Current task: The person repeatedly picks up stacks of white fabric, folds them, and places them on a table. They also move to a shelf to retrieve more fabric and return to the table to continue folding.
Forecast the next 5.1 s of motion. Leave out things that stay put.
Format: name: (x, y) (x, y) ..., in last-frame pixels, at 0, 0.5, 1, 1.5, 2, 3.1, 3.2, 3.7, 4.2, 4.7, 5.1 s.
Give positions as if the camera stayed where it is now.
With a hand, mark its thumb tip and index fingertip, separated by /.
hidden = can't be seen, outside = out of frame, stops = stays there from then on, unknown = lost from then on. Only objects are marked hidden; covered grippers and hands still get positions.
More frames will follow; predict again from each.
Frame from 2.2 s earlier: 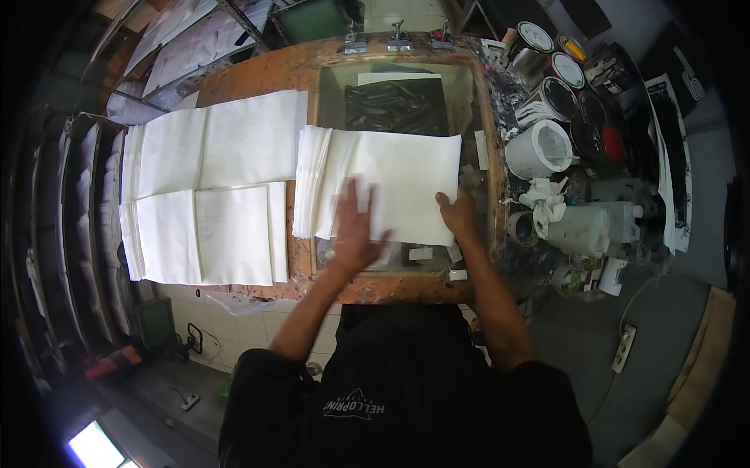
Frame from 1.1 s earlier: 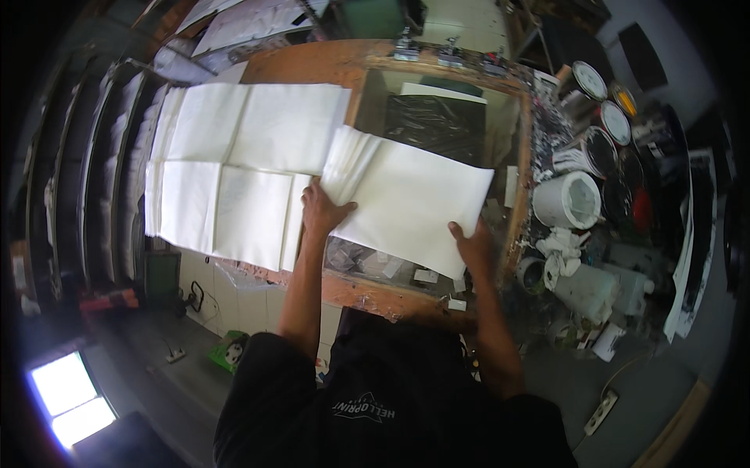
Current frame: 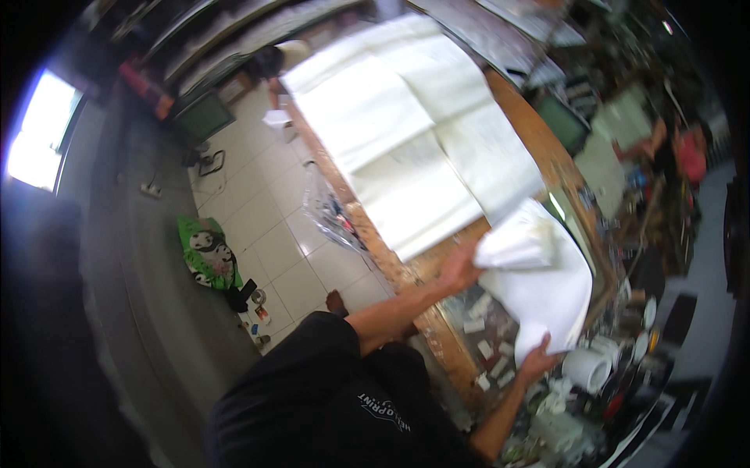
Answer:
stack of white fabric sheets: (541, 275) (326, 248) (262, 245) (227, 177) (226, 111) (228, 69) (228, 72) hidden hidden hidden hidden
left hand: (486, 264)/(483, 242) (278, 257)/(270, 242) (247, 278)/(240, 278) (210, 204)/(203, 209) (207, 125)/(205, 127) (208, 76)/(204, 78) (209, 78)/(205, 79) (204, 89)/(201, 90) (208, 87)/(208, 88) (209, 93)/(205, 91) (212, 74)/(208, 71)
right hand: (548, 334)/(554, 337) (378, 279)/(389, 265) (282, 231)/(291, 225) (245, 157)/(254, 155) (243, 102)/(250, 100) (243, 48)/(247, 43) (244, 49)/(247, 44) (245, 52)/(247, 47) (244, 61)/(247, 63) (235, 68)/(236, 73) (234, 78)/(241, 87)

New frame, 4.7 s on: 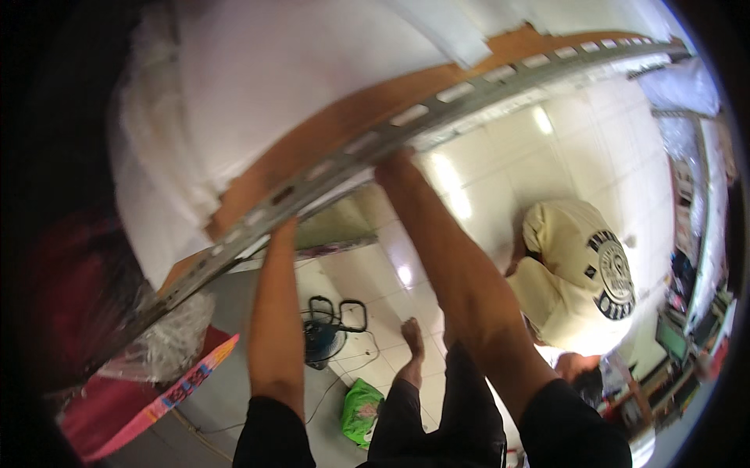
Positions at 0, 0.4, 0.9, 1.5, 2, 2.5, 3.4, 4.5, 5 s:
left hand: (293, 175)/(273, 160) (361, 252)/(331, 229) unknown
right hand: (395, 131)/(386, 129) (422, 216)/(428, 219) (460, 311)/(458, 302) (496, 280)/(490, 284) (712, 135)/(698, 121) (615, 136)/(602, 134) (621, 187)/(620, 191) unknown

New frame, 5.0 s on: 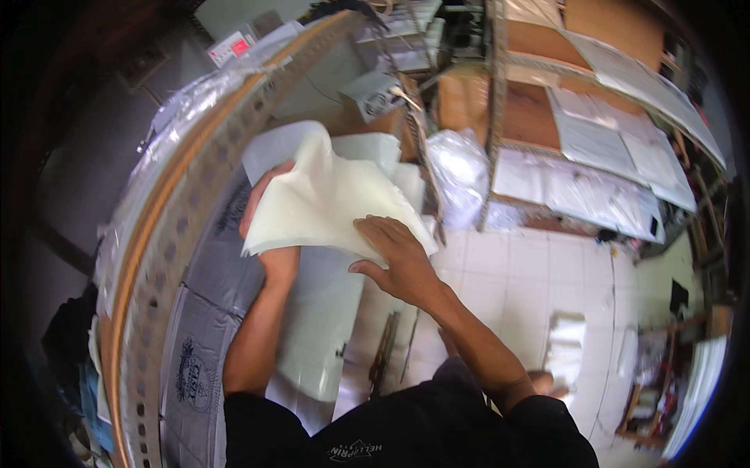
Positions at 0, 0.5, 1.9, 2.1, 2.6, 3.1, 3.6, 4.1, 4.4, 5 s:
stack of white fabric sheets: (328, 201) (534, 347) (603, 464) outside hidden hidden hidden hidden hidden hidden
left hand: (299, 190)/(286, 170) (491, 284)/(542, 273) unknown
right hand: (355, 276)/(359, 217) outside/(633, 399) outside outside unknown

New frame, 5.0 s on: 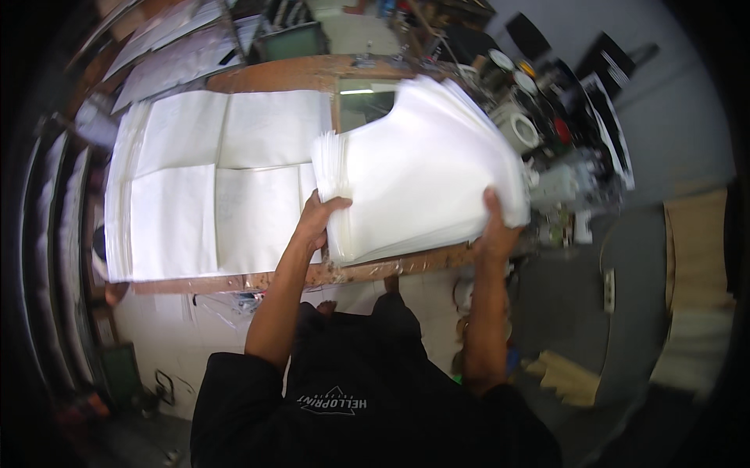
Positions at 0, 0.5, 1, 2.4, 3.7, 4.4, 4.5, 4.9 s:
stack of white fabric sheets: (416, 178) (388, 205) (412, 164) (411, 183) (398, 166) (396, 165) stops
left hand: (349, 201)/(344, 195) (347, 218)/(308, 198) (377, 196)/(300, 181) (374, 205)/(346, 204) (415, 200)/(386, 173) (420, 201)/(380, 173) (419, 200)/(377, 173) (411, 206)/(376, 177)
right hand: (484, 193)/(493, 185) (442, 182)/(442, 185) (471, 168)/(475, 159) (462, 183)/(462, 179) (403, 178)/(392, 119) (407, 180)/(387, 114) (403, 179)/(385, 112) (387, 157)/(372, 107)

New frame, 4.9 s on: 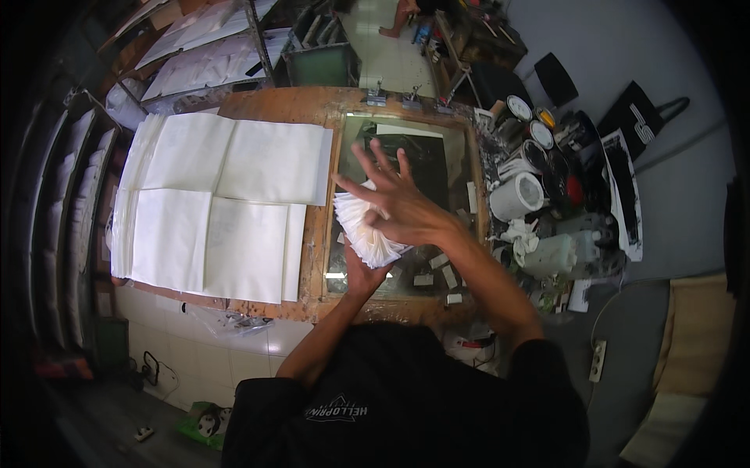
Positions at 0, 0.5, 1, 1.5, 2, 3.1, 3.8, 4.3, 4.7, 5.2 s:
stack of white fabric sheets: (373, 222) (384, 215) (391, 214) (393, 214) (376, 235) (392, 236) (391, 217) (395, 191) (392, 228) (390, 219)
left hand: (396, 256)/(365, 223) (401, 255)/(371, 220) (401, 254)/(375, 221) (390, 257)/(364, 225) (361, 250)/(320, 228) (344, 250)/(320, 230) (356, 227)/(308, 201) (353, 220)/(331, 207) (356, 237)/(312, 205) (346, 227)/(318, 206)
right hand: (354, 222)/(352, 163) (383, 198)/(399, 138) (389, 199)/(398, 139) (412, 250)/(433, 220) (410, 244)/(420, 228) (444, 227)/(443, 225) (443, 217)/(450, 216) (446, 217)/(455, 213) (435, 224)/(444, 221) (437, 215)/(444, 209)

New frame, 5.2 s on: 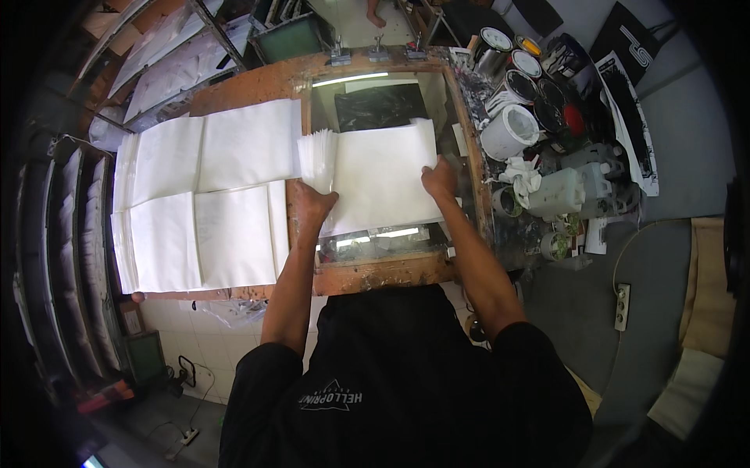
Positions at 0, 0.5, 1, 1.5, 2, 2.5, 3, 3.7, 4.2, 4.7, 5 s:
stack of white fabric sheets: (373, 178) (371, 153) (381, 165) (380, 184) (365, 172) (357, 167) (406, 107) (383, 175) (369, 150) (363, 139) (371, 143)
left hand: (329, 196)/(297, 182) (340, 204)/(292, 185) (352, 202)/(315, 183) (345, 201)/(293, 183) (324, 195)/(291, 181) (337, 195)/(298, 185) (384, 174)/(410, 162) (323, 192)/(305, 184) (321, 193)/(273, 183) (338, 179)/(299, 163) (346, 177)/(332, 168)
right hand: (422, 164)/(429, 156) (432, 177)/(439, 167) (436, 177)/(440, 173) (425, 178)/(431, 169) (427, 161)/(432, 152) (424, 175)/(426, 155) (359, 52)/(366, 28) (434, 163)/(439, 158) (442, 167)/(449, 155) (440, 163)/(442, 146) (445, 131)/(436, 113)

